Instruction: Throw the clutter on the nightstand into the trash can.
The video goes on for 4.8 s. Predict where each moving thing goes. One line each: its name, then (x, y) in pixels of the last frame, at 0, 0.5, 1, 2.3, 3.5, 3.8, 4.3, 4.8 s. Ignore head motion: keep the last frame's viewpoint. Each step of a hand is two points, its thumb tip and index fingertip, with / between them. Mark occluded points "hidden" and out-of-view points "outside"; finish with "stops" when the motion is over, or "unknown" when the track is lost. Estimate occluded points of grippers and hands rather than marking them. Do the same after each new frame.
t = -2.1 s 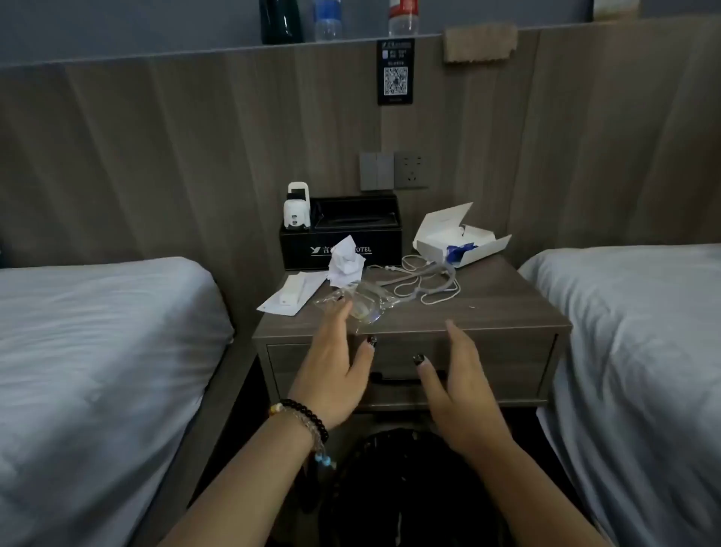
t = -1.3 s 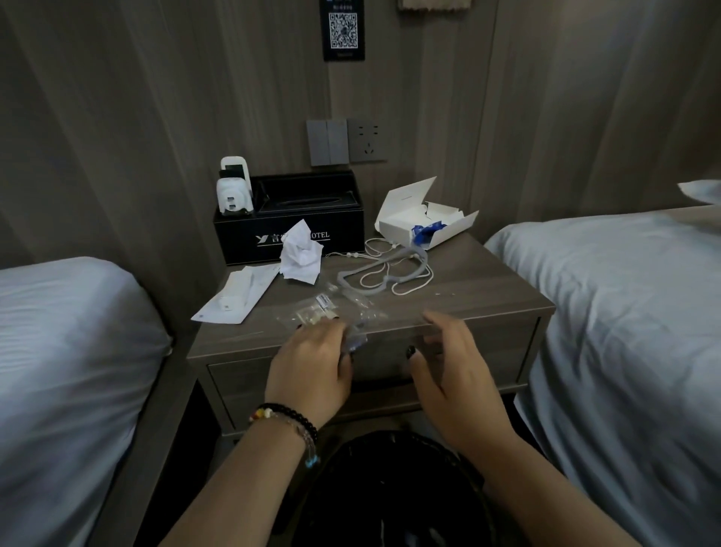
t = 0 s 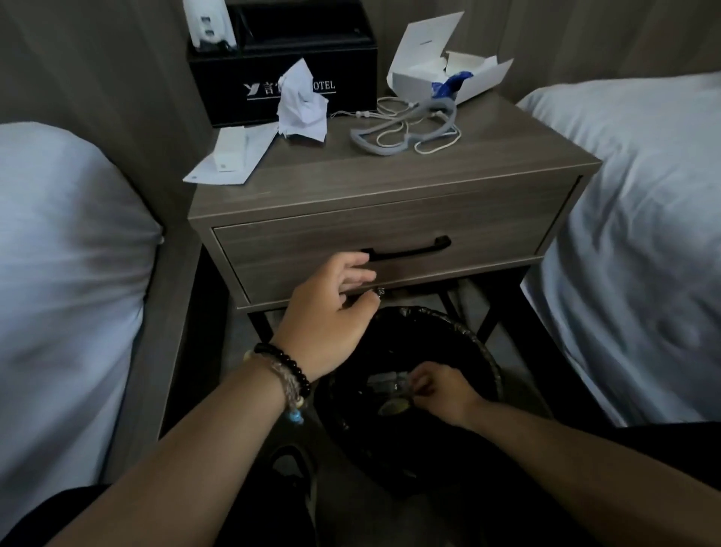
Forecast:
clear plastic wrapper: (391, 392) (412, 402) stops
gray plastic goggle-shaped frame: (403, 125) (403, 125) (402, 127) (390, 154) (307, 99) (307, 96) (314, 95) (323, 126)
long white looped cord: (415, 133) (415, 133) (415, 133) (415, 133) (410, 132) (402, 121) (394, 141) (464, 124)
left hand: (375, 290)/(373, 253) (382, 226)/(380, 197) (364, 154)/(356, 113) (394, 207)/(343, 86) (337, 110)/(325, 123) (340, 112)/(332, 123) (340, 107)/(329, 123) (350, 151)/(329, 141)
right hand: (418, 405)/(411, 392) (446, 288)/(438, 259) (451, 83)/(457, 73) (440, 110)/(436, 87) (432, 75)/(434, 75) (412, 89)/(404, 81) (378, 120)/(388, 128) (448, 90)/(465, 72)

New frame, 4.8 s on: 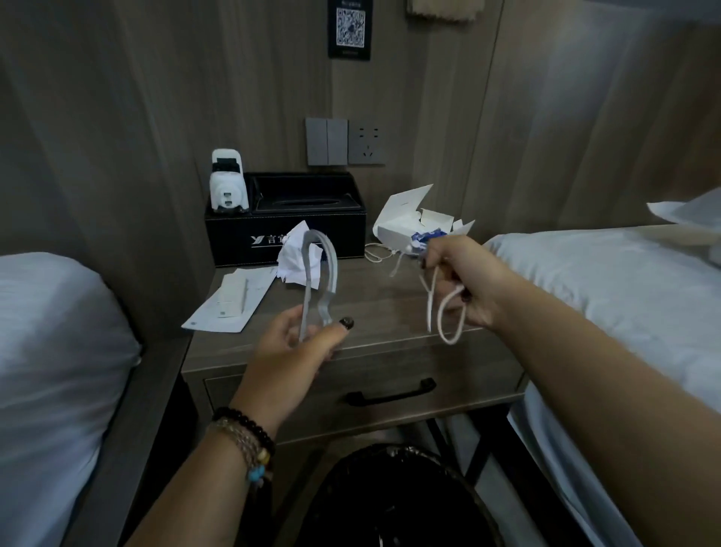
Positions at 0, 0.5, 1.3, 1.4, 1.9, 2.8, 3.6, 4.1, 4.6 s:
gray plastic goggle-shaped frame: (319, 282) (390, 444) hidden hidden hidden hidden hidden hidden hidden
long white looped cord: (443, 302) (496, 439) (480, 476) (479, 478) (428, 423) outside hidden hidden hidden
short white looped cord: (379, 253) (379, 253) (379, 253) (379, 253) (379, 253) (379, 253) (363, 257) (338, 255) (291, 252)
left hand: (345, 319)/(325, 304) (399, 511)/(365, 429) (415, 405)/(437, 416) (416, 409)/(434, 416) (371, 470)/(376, 470) (372, 496)/(372, 476) (293, 319)/(286, 295) (292, 318)/(290, 302) (317, 304)/(235, 250)
right hand: (427, 270)/(440, 262) (470, 380)/(489, 394) (447, 436)/(457, 463) (444, 454)/(463, 486) (453, 413)/(449, 447) (429, 510)/(425, 523) (362, 252)/(372, 253) (370, 242)/(377, 245) (318, 223)/(316, 238)

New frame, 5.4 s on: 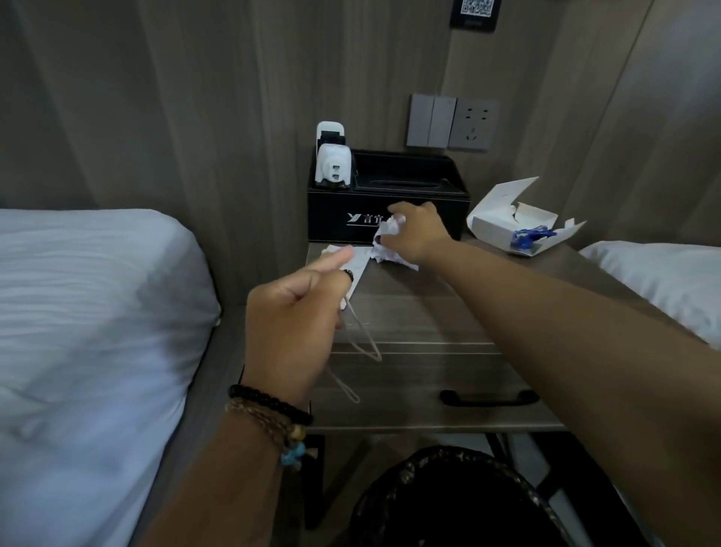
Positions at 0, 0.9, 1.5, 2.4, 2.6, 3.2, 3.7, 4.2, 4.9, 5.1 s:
short white looped cord: (356, 344) (353, 375) (259, 371) (511, 512) (559, 539) hidden hidden hidden hidden hidden
crumpled white paper: (391, 240) (388, 266) (261, 256) (512, 513) outside stops
small narrow white carton: hidden hidden (322, 255) (601, 388) (648, 365) (610, 372) (595, 389) (607, 391) (633, 382) (635, 379)
left hand: (346, 277)/(360, 312) (402, 255)/(386, 290) (261, 249)/(257, 297) (553, 491)/(511, 519) (546, 455)/(521, 485) (626, 340)/(594, 297) (575, 372)/(590, 321) (589, 390)/(601, 348) (612, 390)/(601, 346) (618, 381)/(596, 340)
right hand: (381, 238)/(390, 210) (412, 277)/(414, 236) (311, 260)/(341, 245) (616, 399)/(600, 366) (662, 386)/(654, 345) (616, 401)/(600, 356) (600, 419)/(595, 370) (606, 420)/(600, 366) (638, 402)/(638, 352) (639, 396)/(641, 351)

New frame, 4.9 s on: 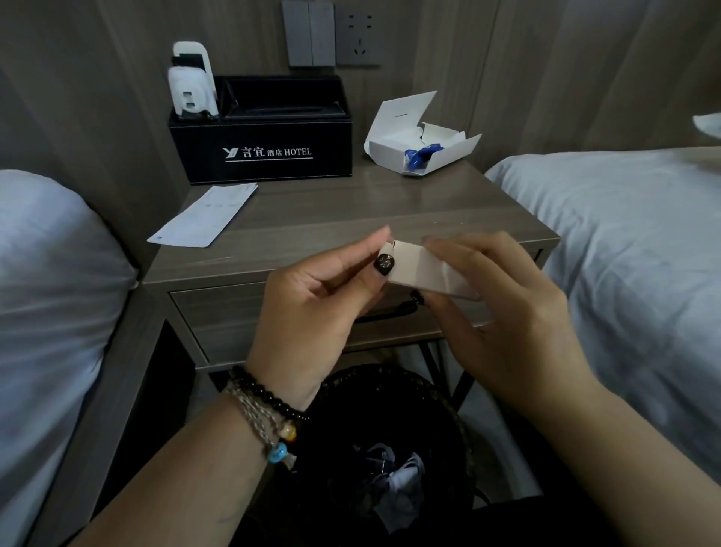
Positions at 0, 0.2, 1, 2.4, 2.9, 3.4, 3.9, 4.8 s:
small narrow white carton: (430, 270) (433, 267) (377, 353) (347, 493) (347, 493) (347, 493) (347, 493) hidden
flat white paper slip: (205, 215) (205, 215) (205, 215) (225, 248) (367, 312) (407, 421) (368, 468) (368, 468)
left hand: (387, 275)/(390, 239) (394, 267)/(391, 235) (266, 260)/(268, 223) (155, 241)/(174, 298) (287, 313)/(288, 366) (330, 272)/(337, 327) (348, 234)/(363, 277) (335, 198)/(349, 213)
right hand: (434, 287)/(434, 241) (436, 282)/(439, 240) (372, 362)/(369, 335) (329, 324)/(338, 345) (396, 309)/(405, 348) (418, 361)/(429, 384) (461, 249)/(476, 293) (417, 164)/(415, 146)

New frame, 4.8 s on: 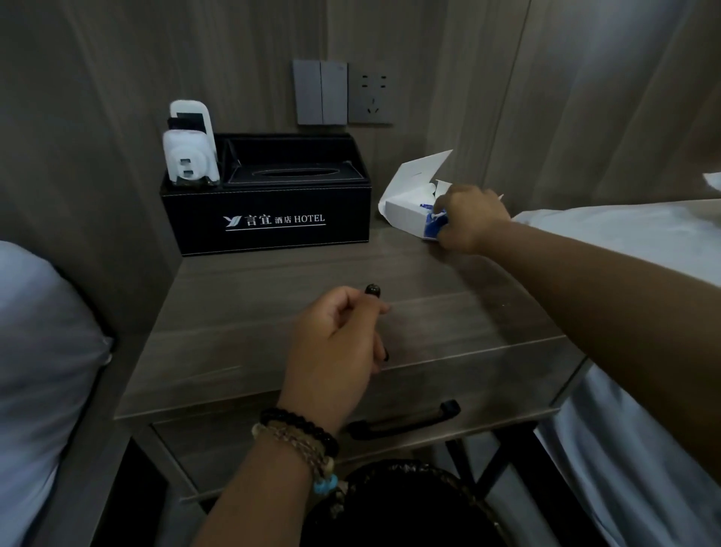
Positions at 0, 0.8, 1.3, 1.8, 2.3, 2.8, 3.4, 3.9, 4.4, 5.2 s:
blue snack wrapper: (435, 222) (473, 229) (465, 400) (421, 502) outside stops
white cardboard box with flip lid: (419, 203) (419, 203) (419, 203) (419, 203) (419, 203) (419, 203) (427, 204) (424, 145) (458, 196) (357, 366)
left hand: (371, 292)/(390, 312) (390, 294)/(406, 309) (409, 363)/(407, 349) (375, 505)/(376, 482) (394, 511)/(401, 480) (378, 346)/(383, 327) (367, 294)/(372, 281) (392, 287)/(401, 274) (428, 290)/(419, 285) (294, 449)/(328, 433)
right hand: (442, 229)/(438, 209) (516, 242)/(500, 231) (587, 478)/(544, 443) (540, 497)/(496, 464) (487, 521)/(453, 481) (511, 250)/(499, 232) (464, 230)/(458, 230) (479, 168)/(479, 171) (602, 251)/(585, 238) (535, 365)/(546, 312)

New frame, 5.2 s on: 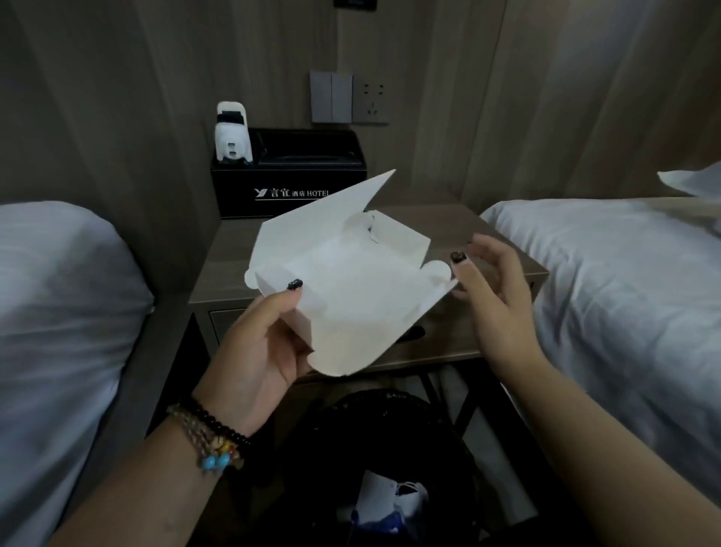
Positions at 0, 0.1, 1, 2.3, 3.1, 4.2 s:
white cardboard box with flip lid: (347, 282) (356, 292) (440, 323) (432, 341) (401, 306) (421, 314)
left hand: (305, 287)/(324, 286) (312, 298)/(331, 280) (382, 288)/(435, 311) (430, 351)/(422, 303) (391, 306)/(395, 285) (411, 323)/(415, 291)
right hand: (450, 262)/(465, 238) (448, 258)/(438, 250) (497, 273)/(489, 274) (477, 264)/(473, 251) (436, 401)/(421, 271) (443, 397)/(433, 296)

